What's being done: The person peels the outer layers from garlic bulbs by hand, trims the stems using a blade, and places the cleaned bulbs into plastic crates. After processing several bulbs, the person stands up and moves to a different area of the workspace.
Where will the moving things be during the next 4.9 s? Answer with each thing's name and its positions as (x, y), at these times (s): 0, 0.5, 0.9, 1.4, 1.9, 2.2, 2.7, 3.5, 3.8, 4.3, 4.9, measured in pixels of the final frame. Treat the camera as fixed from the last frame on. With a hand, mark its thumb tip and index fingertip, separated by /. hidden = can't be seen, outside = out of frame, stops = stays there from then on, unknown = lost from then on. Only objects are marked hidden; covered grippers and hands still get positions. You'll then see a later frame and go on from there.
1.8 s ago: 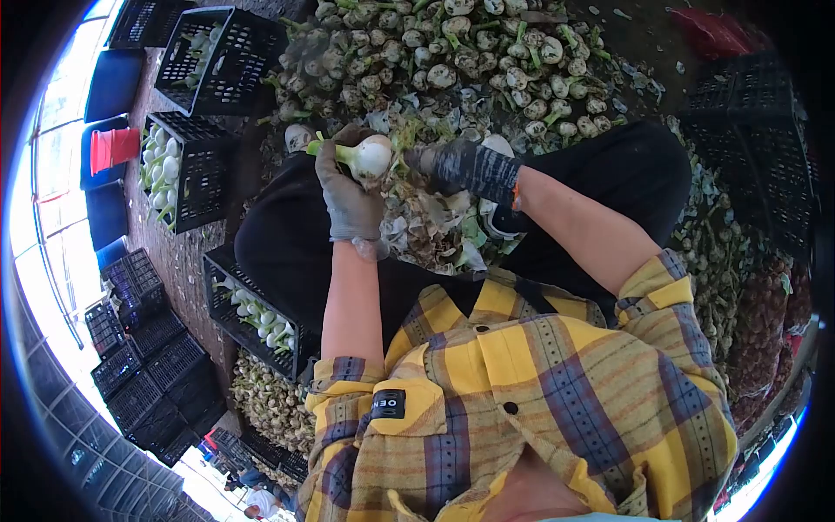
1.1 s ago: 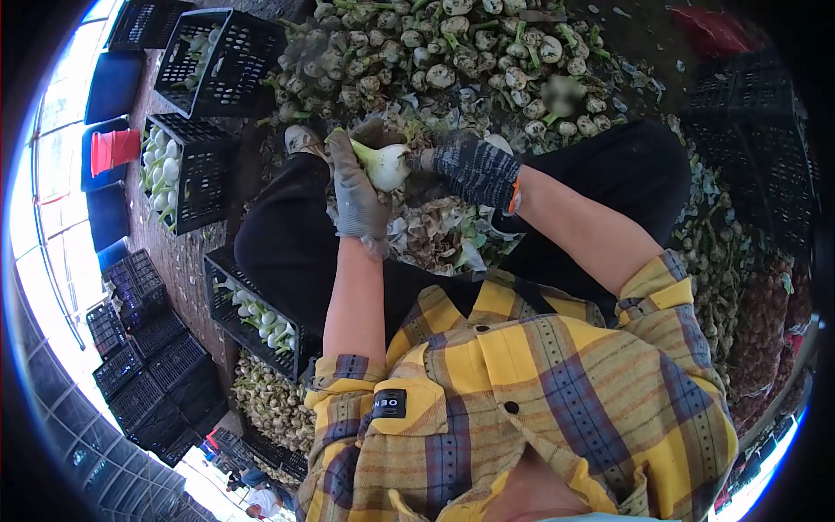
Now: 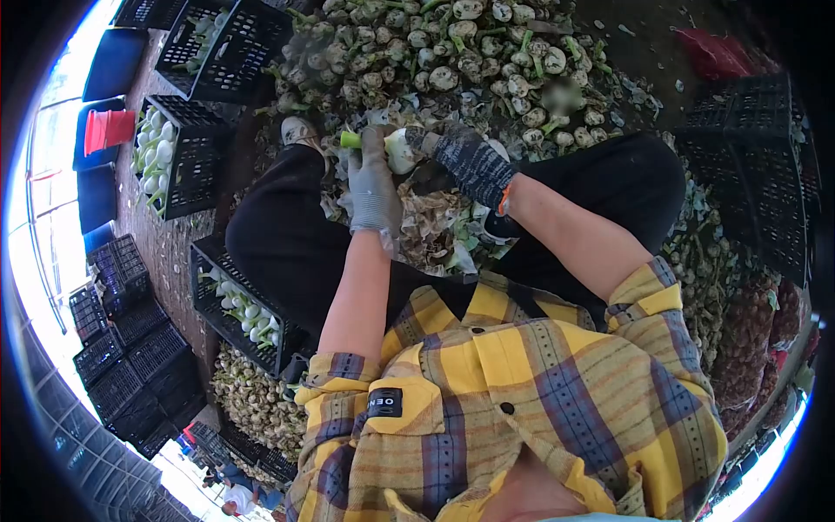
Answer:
garlic bulb with green stem: (397, 150) (396, 156) (394, 159) (376, 158) (391, 165) (370, 147) hidden hidden hidden hidden hidden
garlic bulb with green stem: hidden hidden hidden hidden hidden hidden hidden (423, 85) (423, 115) (428, 126) (424, 131)
small metal blade: (411, 137) (411, 143) (417, 149) (420, 152) (421, 155) (425, 161) hidden hidden (448, 106) (439, 116) (433, 119)
left hand: (369, 129)/(378, 129) (363, 131)/(378, 130) (364, 132)/(380, 133) (346, 140)/(371, 136) (365, 143)/(387, 145) (339, 127)/(363, 125) (269, 85)/(293, 76) (403, 74)/(417, 77) (397, 101)/(403, 93) (410, 114)/(415, 103) (390, 111)/(411, 105)
right hand: (417, 138)/(408, 144) (419, 142)/(405, 155) (418, 156)/(409, 153) (429, 168)/(427, 153) (424, 158)/(422, 149) (428, 161)/(435, 156) (491, 80)/(509, 75) (427, 100)/(420, 67) (445, 105)/(440, 105) (442, 131)/(441, 118) (438, 125)/(437, 121)

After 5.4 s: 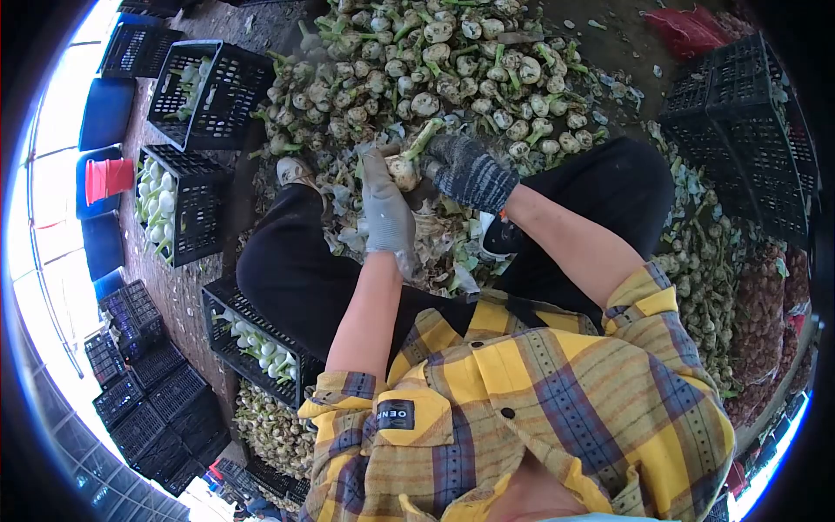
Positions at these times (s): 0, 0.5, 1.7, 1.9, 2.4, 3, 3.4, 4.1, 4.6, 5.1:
garlic bulb with green stem: (403, 171) (411, 161) (409, 161) (385, 166) (373, 187) (393, 177) (387, 178) (392, 177) (374, 178) (387, 180)
small metal blade: (421, 159) (429, 151) (426, 154) (419, 160) (400, 178) (409, 174) (397, 181) (408, 170) (416, 154) (412, 178)
left hand: (372, 150)/(396, 146) (391, 148)/(403, 147) (392, 153)/(402, 151) (367, 153)/(380, 150) (334, 163)/(367, 153) (372, 155)/(376, 149) (367, 158)/(368, 149) (375, 155)/(376, 145) (343, 161)/(350, 148) (356, 161)/(360, 144)
right hand: (428, 163)/(424, 149) (431, 150)/(432, 140) (427, 148)/(420, 147) (437, 129)/(424, 133) (401, 184)/(401, 175) (417, 169)/(418, 154) (401, 182)/(403, 160) (409, 169)/(406, 149) (413, 162)/(413, 155) (409, 174)/(402, 174)

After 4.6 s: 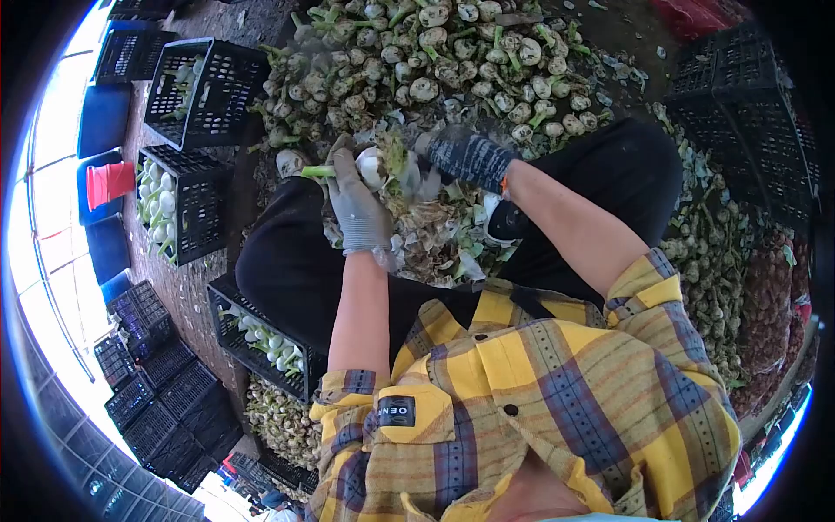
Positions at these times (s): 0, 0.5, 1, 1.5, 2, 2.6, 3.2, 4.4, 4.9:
garlic bulb with green stem: (370, 167) (383, 168) (378, 169) (375, 168) (378, 170) (387, 139) outside hidden hidden
garlic bulb with green stem: hidden hidden hidden hidden hidden hidden hidden (400, 88) (373, 110)
small metal blade: (414, 141) (409, 166) (403, 154) (409, 136) (405, 148) (438, 122) hidden (421, 90) (390, 104)
left hand: (337, 152)/(345, 137) (350, 151)/(355, 133) (341, 149)/(352, 135) (347, 152)/(364, 144) (354, 146)/(367, 130) (374, 102)/(392, 99) (367, 89)/(372, 85) (383, 78)/(393, 70) (351, 96)/(362, 89)
right hand: (410, 149)/(410, 141) (405, 161)/(399, 162) (413, 147)/(412, 150) (426, 133)/(419, 121) (404, 154)/(404, 159) (436, 127)/(424, 133) outside (429, 88)/(422, 75) (384, 106)/(389, 110)

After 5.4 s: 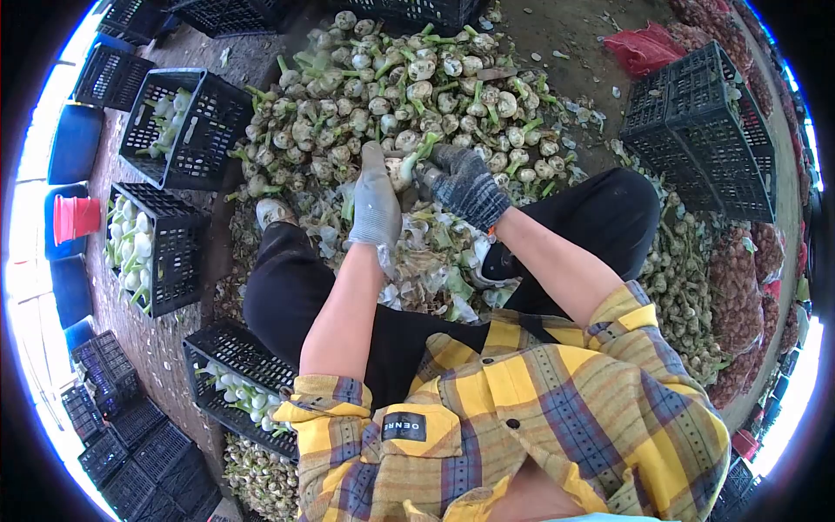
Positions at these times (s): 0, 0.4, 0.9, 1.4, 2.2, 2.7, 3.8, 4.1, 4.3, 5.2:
garlic bulb with green stem: (398, 174) (394, 175) (401, 161) (401, 166) (393, 164) (353, 165) (394, 187) (384, 180) stops
small metal blade: (420, 170) (413, 173) (430, 163) (429, 164) hidden hidden (416, 187) (415, 176) (408, 186) (415, 170)
left hand: (368, 146)/(399, 151) (366, 145)/(406, 151) (402, 153)/(399, 145) (402, 152)/(402, 148) (379, 151)/(386, 146) (335, 155)/(347, 146) (377, 156)/(395, 144) (370, 157)/(377, 145) (386, 166)/(391, 152) (373, 156)/(385, 156)
right hand: (419, 169)/(418, 161) (411, 173)/(405, 167) (431, 167)/(431, 159) (428, 166)/(424, 160) (434, 157)/(422, 156) (451, 156)/(433, 157) (416, 186)/(407, 174) (423, 173)/(419, 168) (412, 184)/(405, 185) (425, 172)/(428, 158)

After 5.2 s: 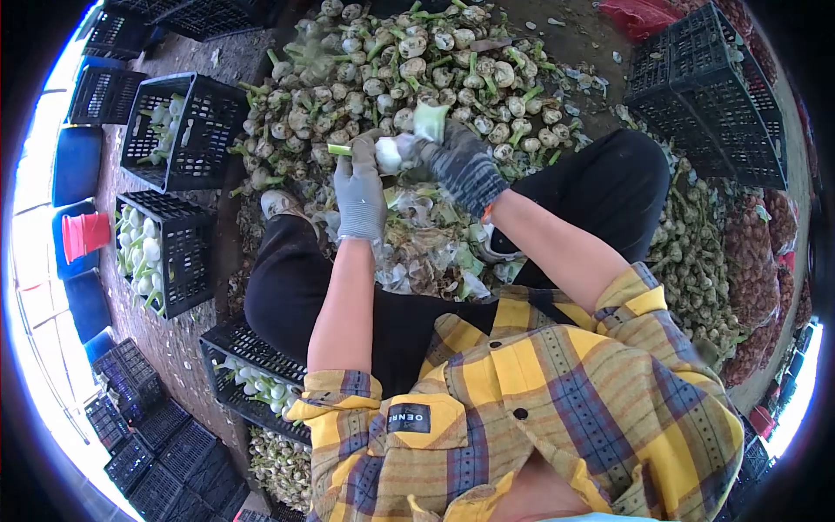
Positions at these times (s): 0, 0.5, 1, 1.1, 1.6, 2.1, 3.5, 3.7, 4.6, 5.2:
garlic bulb with green stem: (386, 155) (385, 158) (357, 159) (359, 160) (361, 164) (363, 172) outside outside hidden hidden
small metal blade: (407, 145) (401, 167) (418, 195) (414, 172) hidden hidden hidden hidden hidden hidden
left hand: (362, 134)/(376, 134) (362, 136)/(381, 135) (325, 142)/(343, 138) (325, 143)/(345, 139) (327, 147)/(349, 141) (326, 154)/(353, 153) (359, 124)/(383, 124) (386, 111)/(409, 113) (443, 149)/(449, 132) (477, 136)/(469, 139)
right hand: (417, 145)/(420, 131) (399, 163)/(401, 149) (420, 184)/(423, 181) (423, 184)/(423, 167) (402, 229)/(388, 223) (381, 212)/(372, 190) outside (509, 23)/(519, 23) (540, 130)/(539, 131) (527, 127)/(526, 126)

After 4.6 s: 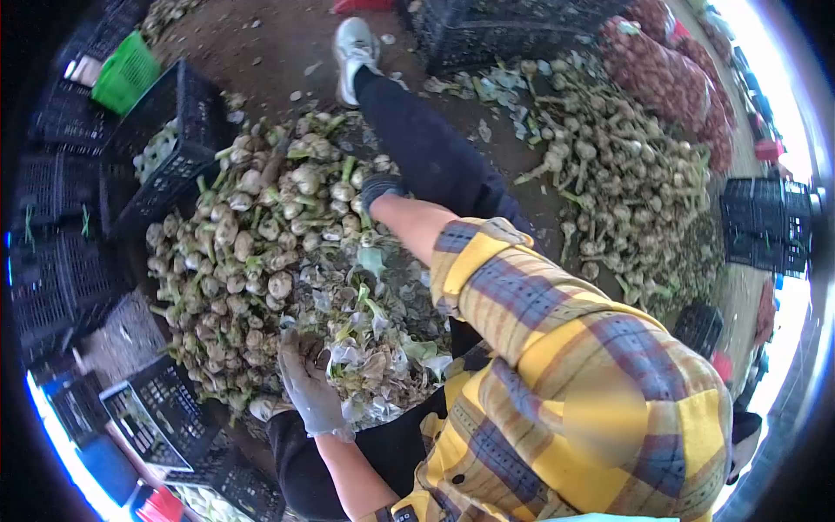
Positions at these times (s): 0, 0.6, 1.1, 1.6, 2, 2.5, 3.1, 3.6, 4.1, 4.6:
garlic bulb with green stem: hidden hidden hidden (374, 330) (302, 404) (300, 389) (314, 378) (304, 390) (295, 397) (301, 398)
small metal blade: hidden hidden hidden hidden (313, 388) (309, 366) (321, 370) (317, 369) (314, 368) (310, 368)
left hand: (303, 355)/(295, 332) (314, 315)/(316, 306) (340, 308)/(337, 299) (344, 336)/(348, 293) (293, 417)/(275, 384) (293, 394)/(277, 373) (287, 390)/(290, 368) (279, 397)/(290, 381) (268, 408)/(286, 388) (272, 406)/(285, 384)
right hand: (373, 198)/(375, 197) (360, 209)/(360, 205) (349, 209)/(347, 206) (359, 285)/(346, 281) (310, 397)/(309, 382) (305, 371)/(307, 352) (315, 372)/(305, 359) (302, 339)/(299, 332) (362, 319)/(357, 304) (314, 377)/(298, 366)

